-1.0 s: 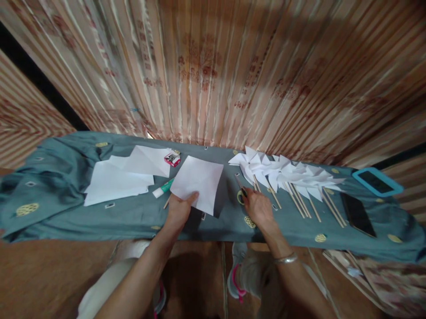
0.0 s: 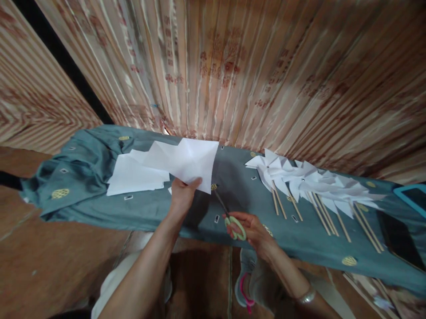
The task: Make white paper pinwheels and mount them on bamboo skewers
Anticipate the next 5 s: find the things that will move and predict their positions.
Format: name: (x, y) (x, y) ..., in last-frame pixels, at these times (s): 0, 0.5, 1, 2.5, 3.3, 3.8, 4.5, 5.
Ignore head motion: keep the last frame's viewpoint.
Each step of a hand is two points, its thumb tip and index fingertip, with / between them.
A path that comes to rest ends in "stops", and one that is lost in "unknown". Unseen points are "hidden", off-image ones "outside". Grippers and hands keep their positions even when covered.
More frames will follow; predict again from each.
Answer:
scissors with light green handles: (230, 220) (227, 217) (227, 213) stops
right hand: (229, 225)/(224, 217) (222, 225)/(216, 215) (223, 220)/(218, 210) stops

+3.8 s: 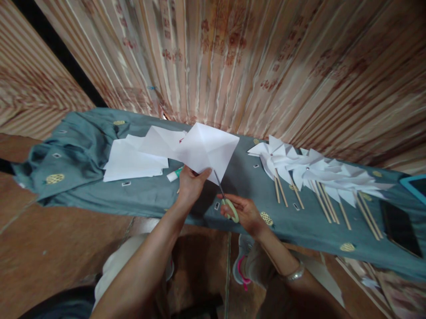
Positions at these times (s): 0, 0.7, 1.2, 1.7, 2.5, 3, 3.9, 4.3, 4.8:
creased white paper square: (206, 151) (206, 150) (210, 152) (211, 154) (212, 152) (211, 155) (215, 157) stops

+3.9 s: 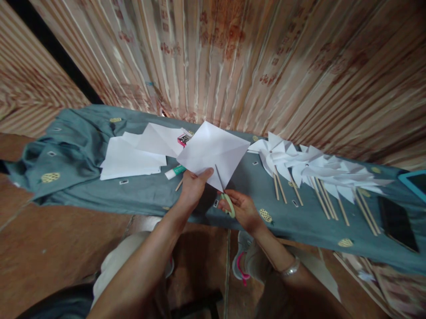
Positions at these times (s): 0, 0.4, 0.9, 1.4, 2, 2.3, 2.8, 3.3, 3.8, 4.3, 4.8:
creased white paper square: (213, 154) (215, 154) (215, 156) (216, 157) (215, 157) (204, 150) (220, 171) (234, 173) (226, 172) (196, 149) (206, 153)
scissors with light green handles: (225, 194) (225, 193) (225, 194) (226, 193) (225, 195) (223, 204) (272, 174) (266, 173) (256, 176) (237, 199) (229, 203)
left hand: (215, 168)/(210, 165) (215, 170)/(211, 166) (216, 170)/(211, 165) (217, 171)/(212, 166) (217, 171)/(212, 165) (208, 164)/(204, 159) (215, 183)/(213, 176) (216, 176)/(218, 177) (229, 185)/(223, 174) (201, 165)/(193, 154) (208, 169)/(201, 159)
right hand: (217, 203)/(218, 198) (218, 201)/(221, 199) (217, 202)/(221, 200) (218, 202)/(223, 200) (216, 205)/(219, 199) (218, 222)/(213, 208) (265, 178)/(259, 173) (251, 179)/(254, 172) (243, 177)/(246, 173) (234, 203)/(224, 200) (222, 211)/(218, 208)

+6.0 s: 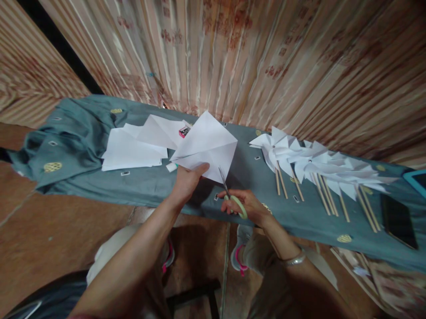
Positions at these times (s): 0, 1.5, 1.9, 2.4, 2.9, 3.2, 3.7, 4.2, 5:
creased white paper square: (208, 147) (206, 141) (204, 140) (204, 141) (203, 140) (203, 140) (203, 140) (208, 145) (209, 146)
scissors with light green handles: (229, 196) (226, 191) (224, 192) (224, 192) (223, 191) stops
left hand: (210, 163)/(204, 159) (207, 159)/(200, 149) (206, 158)/(200, 154) (206, 158)/(200, 157) (206, 158)/(200, 151) (206, 158)/(198, 147) (207, 159)/(201, 157) (212, 164)/(204, 168) (211, 164)/(206, 167)
right hand: (223, 203)/(217, 200) (218, 200)/(213, 197) (217, 201)/(213, 196) (216, 202)/(212, 196) (215, 203)/(212, 196) (214, 203)/(212, 196) (214, 202)/(215, 196) (214, 199)/(214, 193) (214, 199)/(212, 193)

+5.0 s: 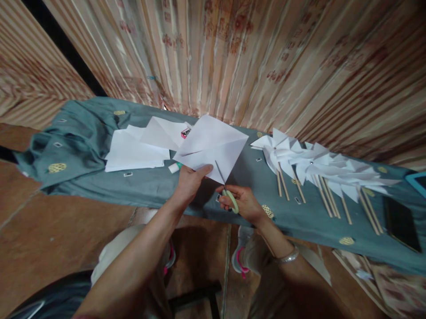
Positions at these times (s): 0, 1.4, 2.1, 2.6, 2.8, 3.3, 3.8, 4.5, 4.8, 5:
creased white paper square: (212, 148) (217, 151) (217, 151) (218, 150) (217, 151) (210, 153) (211, 157) (233, 164) stops
scissors with light green handles: (226, 190) (228, 188) (228, 187) (229, 188) (228, 188) (225, 193) (265, 178) (268, 165) stops
left hand: (214, 166)/(208, 169) (219, 169)/(215, 165) (219, 169)/(216, 167) (219, 170)/(215, 167) (218, 170)/(215, 167) (215, 166)/(210, 166) (206, 168)/(206, 165) (213, 163)/(224, 166) (236, 182)/(231, 176) (229, 174)/(225, 175)
right hand: (216, 200)/(214, 194) (216, 198)/(217, 193) (216, 198)/(218, 193) (216, 197)/(217, 192) (215, 197)/(217, 193) (216, 198)/(213, 197) (259, 181)/(251, 177) (250, 168)/(252, 167) (252, 165)/(253, 165) (257, 163)/(254, 168)

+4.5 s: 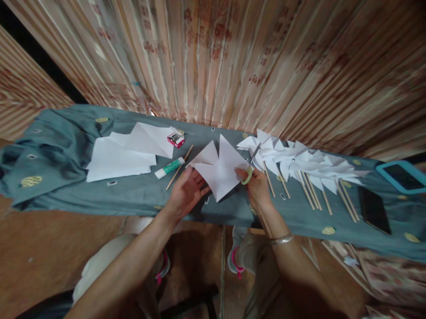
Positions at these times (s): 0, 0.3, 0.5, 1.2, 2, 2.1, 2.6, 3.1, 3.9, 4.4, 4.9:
creased white paper square: (218, 167) (218, 169) (218, 168) (191, 146) (201, 147) (201, 147) (202, 147) (201, 148) (199, 148) stops
scissors with light green handles: (250, 166) (250, 165) (250, 163) (223, 191) (217, 193) stops
left hand: (196, 167)/(208, 169) (220, 184)/(217, 178) (215, 177)/(211, 178) (197, 159)/(191, 155) (204, 165)/(198, 162) (204, 166)/(198, 162) (204, 167)/(199, 167) (203, 167)/(199, 164) stops
right hand: (234, 170)/(237, 168) (236, 167)/(237, 166) (239, 164)/(238, 169) (220, 194)/(212, 192) (208, 201)/(208, 198) (208, 201)/(208, 198) (208, 202)/(208, 199) (207, 202)/(208, 199) (206, 204)/(207, 199) stops

